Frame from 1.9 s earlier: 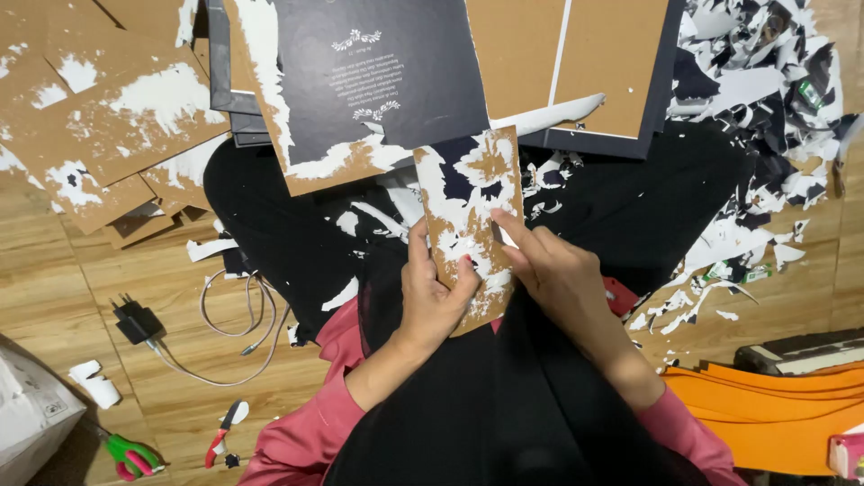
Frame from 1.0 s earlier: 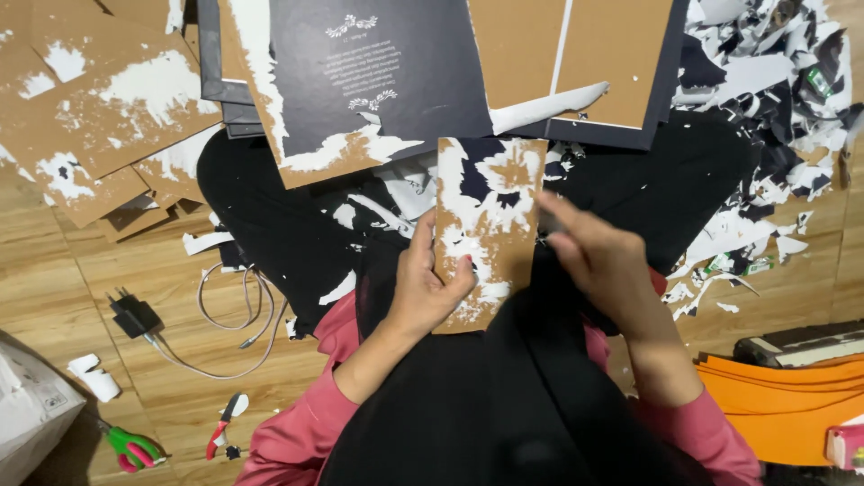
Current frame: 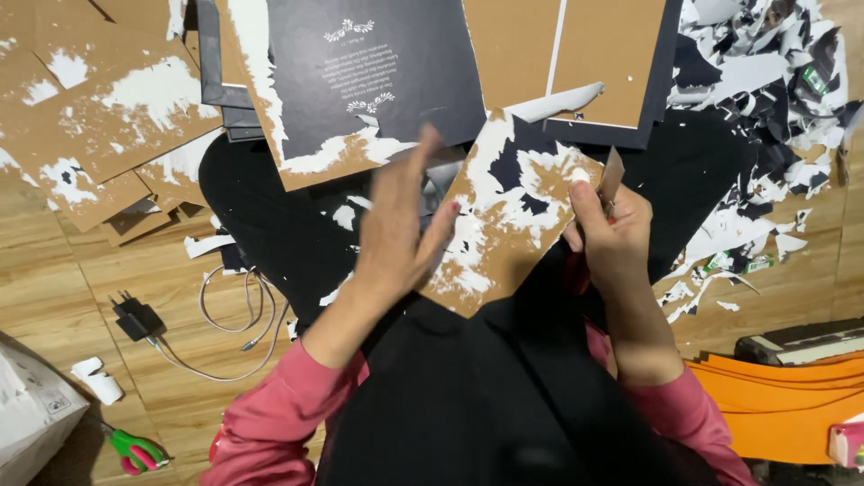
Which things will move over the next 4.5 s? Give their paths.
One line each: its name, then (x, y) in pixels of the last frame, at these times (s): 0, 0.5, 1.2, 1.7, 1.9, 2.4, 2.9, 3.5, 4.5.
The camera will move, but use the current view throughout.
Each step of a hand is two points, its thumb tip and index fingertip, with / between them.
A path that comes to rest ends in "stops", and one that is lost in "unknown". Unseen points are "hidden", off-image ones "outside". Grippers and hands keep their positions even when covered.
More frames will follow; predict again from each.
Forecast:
small cardboard rectangle with torn white and navy paper: (505, 213) (536, 196) (540, 173) (531, 200) (534, 199) (542, 202) (523, 236) (513, 297) (473, 137)
red utility knife: (594, 232) (618, 219) (631, 215) (615, 228) (615, 230) (614, 236) (612, 273) (623, 358) (574, 230)
left hand: (451, 200)/(429, 135) (531, 264)/(542, 188) (529, 298)/(509, 297) (553, 204)/(547, 196) (558, 204)/(553, 191) (537, 225)/(534, 193) (464, 209)/(443, 208) (448, 323)/(455, 315) (418, 186)/(433, 176)
right hand: (577, 184)/(575, 216) (617, 175)/(600, 205) (638, 165)/(617, 206) (606, 181)/(595, 223) (608, 181)/(596, 224) (623, 188)/(604, 218) (613, 226)/(592, 257) (677, 329)/(665, 275) (552, 206)/(543, 171)

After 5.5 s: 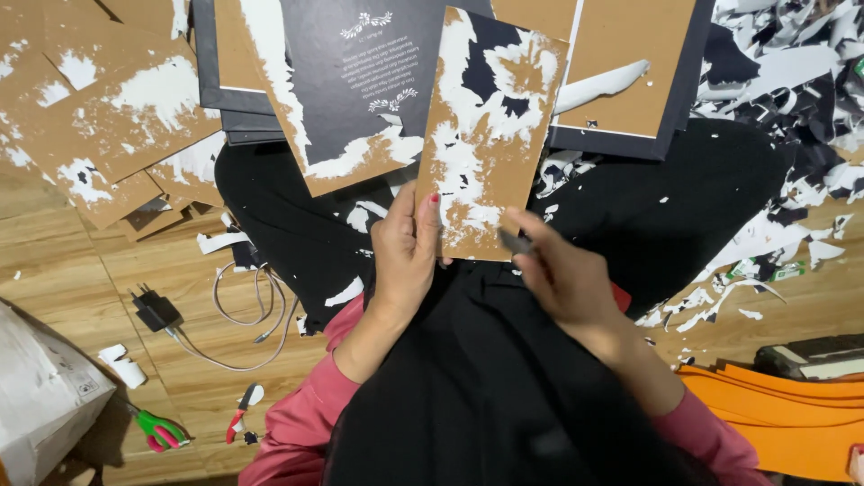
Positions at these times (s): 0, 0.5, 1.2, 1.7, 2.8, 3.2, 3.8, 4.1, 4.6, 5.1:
small cardboard rectangle with torn white and navy paper: (486, 140) (491, 149) (494, 151) (503, 161) (514, 183) (522, 221) (525, 234) (524, 230) (532, 235) (534, 240)
red utility knife: (567, 273) (566, 280) (567, 284) (590, 269) (564, 267) (591, 274) (582, 257) (582, 271) (591, 267) (594, 259)
left hand: (432, 199)/(444, 184) (434, 207)/(445, 194) (440, 209)/(450, 192) (445, 215)/(456, 202) (441, 216)/(467, 217) (443, 212)/(443, 261) (444, 205)/(435, 268) (448, 202)/(438, 266) (454, 202)/(437, 263) (470, 197)/(442, 255)
right hand: (521, 255)/(513, 210) (502, 261)/(511, 263) (506, 270)/(501, 224) (549, 235)/(539, 201) (497, 254)/(470, 222) (504, 274)/(468, 251) (525, 260)/(498, 234) (497, 276)/(474, 250) (540, 251)/(524, 209) (533, 251)/(479, 241)

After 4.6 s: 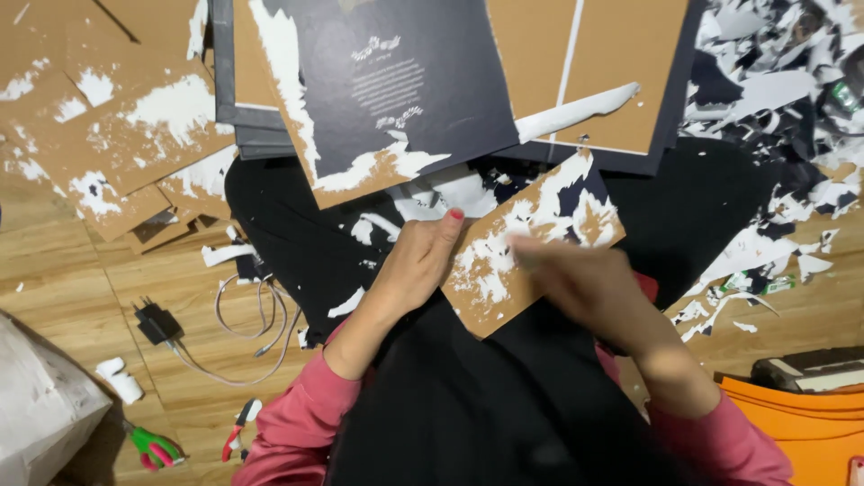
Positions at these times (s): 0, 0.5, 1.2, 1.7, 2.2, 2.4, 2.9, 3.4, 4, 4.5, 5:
small cardboard rectangle with torn white and navy paper: (532, 243) (533, 247) (539, 247) (539, 218) (508, 178) (485, 167) (482, 165) (490, 165) (483, 174) (483, 187) (481, 213)
red utility knife: (589, 273) (591, 266) (587, 269) (580, 297) (575, 305) (564, 303) (557, 294) (572, 288) (573, 287) (588, 286) (550, 284)
left hand: (457, 211)/(441, 271) (473, 206)/(445, 263) (486, 208)/(459, 269) (465, 232)/(494, 221) (454, 254)/(468, 215) (462, 262)/(463, 214) (478, 264)/(468, 213) (488, 266)/(473, 213) (480, 258)/(476, 237) (474, 238)/(474, 221) (467, 248)/(470, 242)
right hand: (540, 257)/(524, 218) (533, 259)/(481, 249) (529, 268)/(502, 248) (507, 288)/(487, 249) (499, 286)/(490, 237) (495, 284)/(482, 234) (495, 272)/(480, 227) (509, 267)/(503, 225) (524, 257)/(509, 222) (521, 263)/(510, 217) (494, 270)/(476, 231)

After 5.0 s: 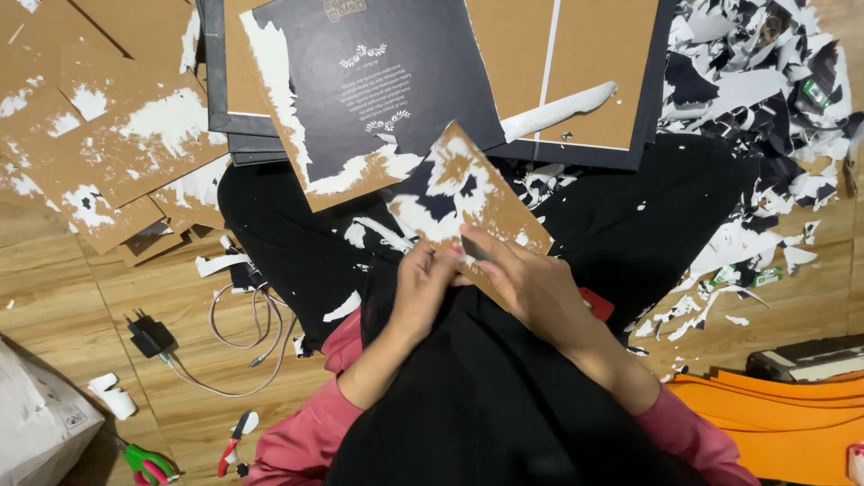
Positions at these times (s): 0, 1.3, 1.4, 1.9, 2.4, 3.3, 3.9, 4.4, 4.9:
small cardboard rectangle with torn white and navy paper: (470, 213) (473, 208) (473, 208) (472, 214) (478, 216) (499, 218) (472, 246) stops
red utility knife: (537, 278) (542, 286) (539, 285) (567, 284) (544, 270) (586, 270) (578, 262) (586, 250) (582, 263)
left hand: (457, 247)/(460, 242) (445, 249)/(470, 278) (447, 241)/(486, 262) (448, 253)/(484, 258) (459, 263)/(483, 255) (464, 250)/(464, 260) (453, 195)/(459, 147) (467, 196)/(474, 152) (471, 199)/(480, 158)
right hand: (483, 266)/(464, 229) (481, 271)/(468, 230) (482, 270)/(464, 230) (510, 260)/(503, 217) (507, 249)/(498, 243) (534, 255)/(525, 214) (504, 250)/(484, 215) (515, 240)/(495, 200) (520, 256)/(492, 229)

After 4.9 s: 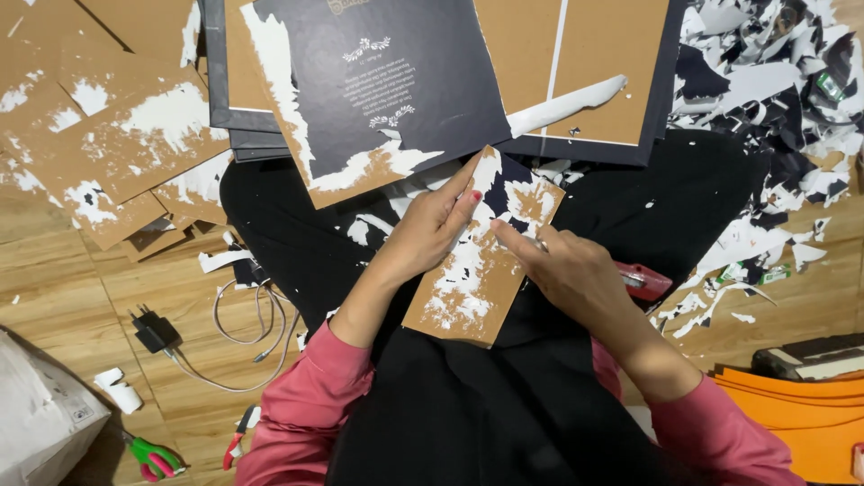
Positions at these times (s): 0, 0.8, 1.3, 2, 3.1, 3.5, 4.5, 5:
small cardboard rectangle with torn white and navy paper: (483, 248) (489, 251) (493, 251) (495, 250) (473, 222) (478, 234) (483, 234) (479, 250)
red utility knife: (589, 263) (610, 258) (642, 220) (598, 239) (580, 278) (562, 267) (601, 248) (588, 259)
left hand: (477, 198)/(486, 156) (476, 202)/(486, 156) (482, 199)/(492, 153) (492, 207)/(502, 152) (431, 207)/(423, 165) (438, 219)/(432, 182) (483, 184)/(501, 164) (513, 187)/(503, 186)
right hand: (525, 256)/(498, 228) (533, 255)/(508, 223) (630, 184)/(600, 155) (575, 211)/(557, 181) (528, 260)/(527, 204) (511, 252)/(491, 216) (577, 212)/(583, 174) (564, 221)/(555, 222)

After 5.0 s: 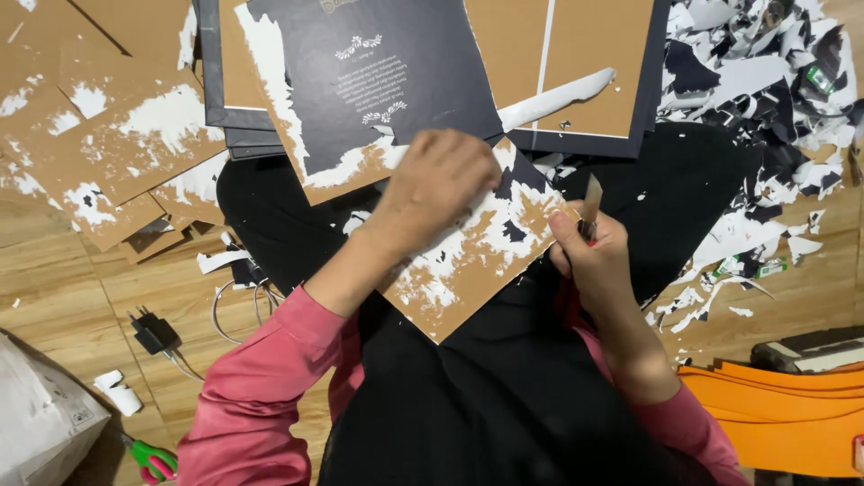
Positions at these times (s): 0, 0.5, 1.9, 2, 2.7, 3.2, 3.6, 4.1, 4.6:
small cardboard rectangle with torn white and navy paper: (473, 243) (497, 125) (443, 131) stops
red utility knife: (581, 250) (565, 236) (552, 244) (546, 244) (540, 241) (540, 238) (538, 241) (560, 232) (581, 246)
left hand: (503, 179)/(493, 178) (433, 137)/(417, 85) (469, 103)/(442, 39) stops
right hand: (555, 213)/(547, 214) (550, 191)/(554, 204) (495, 218)/(484, 178) (497, 217)/(485, 179) (486, 215)/(480, 181) (487, 214)/(476, 178) (488, 212)/(487, 176) (535, 199)/(519, 168) (526, 222)/(518, 185)

